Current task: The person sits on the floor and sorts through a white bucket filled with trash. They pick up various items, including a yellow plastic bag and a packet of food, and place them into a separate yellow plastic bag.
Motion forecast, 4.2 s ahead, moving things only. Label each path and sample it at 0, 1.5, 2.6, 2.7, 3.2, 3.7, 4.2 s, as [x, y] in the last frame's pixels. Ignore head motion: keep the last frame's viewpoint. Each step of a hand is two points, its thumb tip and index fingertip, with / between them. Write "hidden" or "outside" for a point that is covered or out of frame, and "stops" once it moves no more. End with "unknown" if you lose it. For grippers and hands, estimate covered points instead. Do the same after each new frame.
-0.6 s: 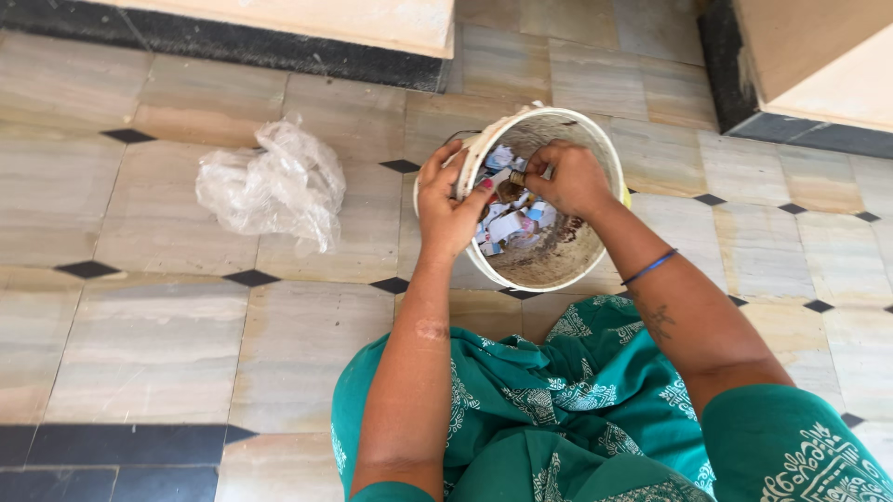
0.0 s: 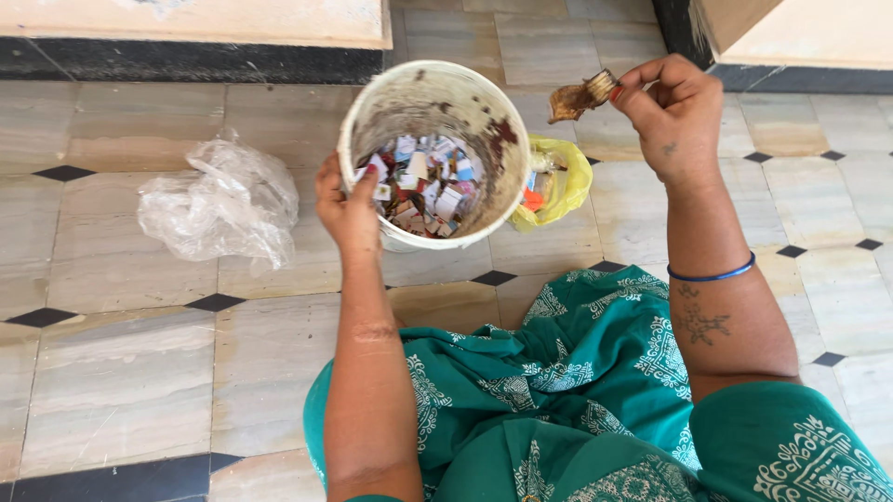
white plastic bucket: [433, 156] [500, 197] [501, 194] [502, 194] [501, 195] [502, 196] [493, 181]
left hand: [373, 174]/[349, 154] [445, 186]/[427, 143] [448, 184]/[431, 142] [450, 184]/[432, 142] [449, 186]/[431, 141] [446, 186]/[430, 142] [436, 179]/[418, 137]
right hand: [618, 93]/[625, 88] [474, 193]/[469, 180] [461, 214]/[457, 180] [460, 221]/[456, 182] [461, 203]/[467, 179] [455, 205]/[459, 187] [500, 182]/[503, 172]

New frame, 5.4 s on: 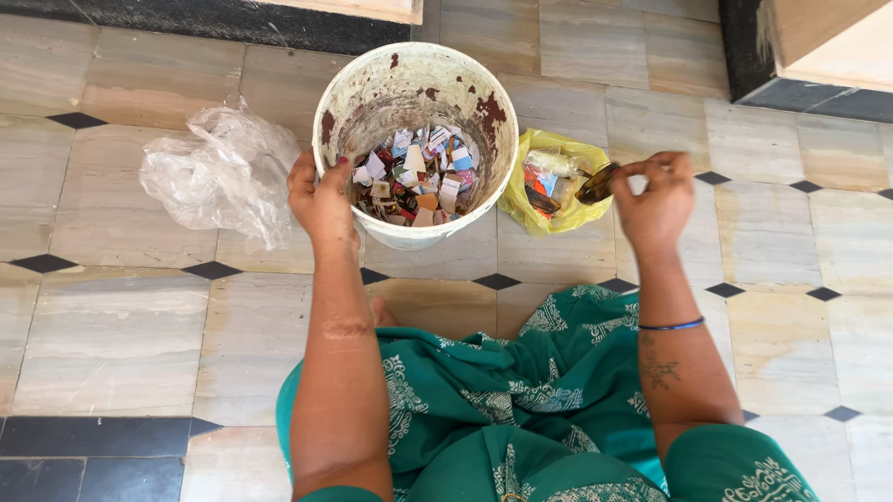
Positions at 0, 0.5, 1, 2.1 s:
white plastic bucket: [414, 144] [400, 141] stops
dark banana peel: [599, 184] [549, 198] [548, 192] [545, 190]
left hand: [343, 163]/[324, 146] [329, 169]/[310, 145] [328, 171]/[313, 146] [324, 170]/[304, 149]
right hand: [618, 172]/[623, 171] [572, 187]/[576, 186] [572, 180]/[574, 181] [563, 193]/[574, 174]

